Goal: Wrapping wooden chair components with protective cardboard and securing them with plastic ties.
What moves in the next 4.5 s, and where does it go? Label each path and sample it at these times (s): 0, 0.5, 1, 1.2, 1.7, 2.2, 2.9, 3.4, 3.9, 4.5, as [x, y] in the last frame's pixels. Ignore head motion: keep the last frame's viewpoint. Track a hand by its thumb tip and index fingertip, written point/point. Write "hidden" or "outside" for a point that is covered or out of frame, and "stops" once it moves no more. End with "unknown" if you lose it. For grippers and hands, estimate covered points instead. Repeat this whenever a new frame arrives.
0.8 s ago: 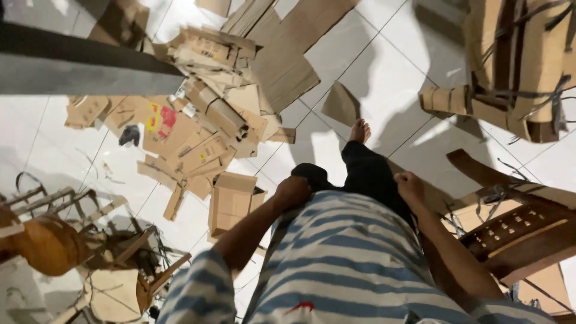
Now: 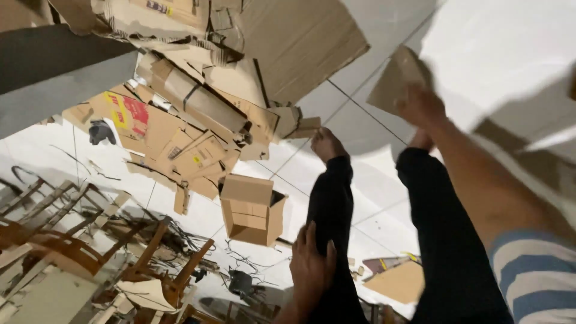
large flattened cardboard sheet: [292, 36] [294, 35] [290, 12] [427, 82] hidden outside outside outside outside outside
left hand: [331, 244]/[313, 224] [320, 236]/[305, 222] [321, 240]/[310, 225] [322, 246]/[311, 230] outside outside outside outside outside outside
right hand: [398, 102]/[406, 91] [338, 51]/[344, 55] [419, 89]/[425, 92] [544, 180]/[553, 191] outside outside outside outside outside outside

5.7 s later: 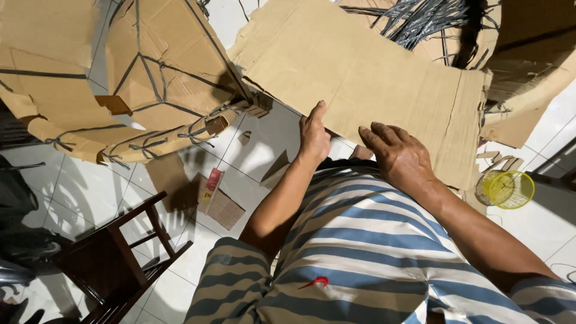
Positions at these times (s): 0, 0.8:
left hand: [318, 109]/[319, 108] [346, 116]/[344, 120]
right hand: [375, 149]/[361, 132] [366, 157]/[372, 121]

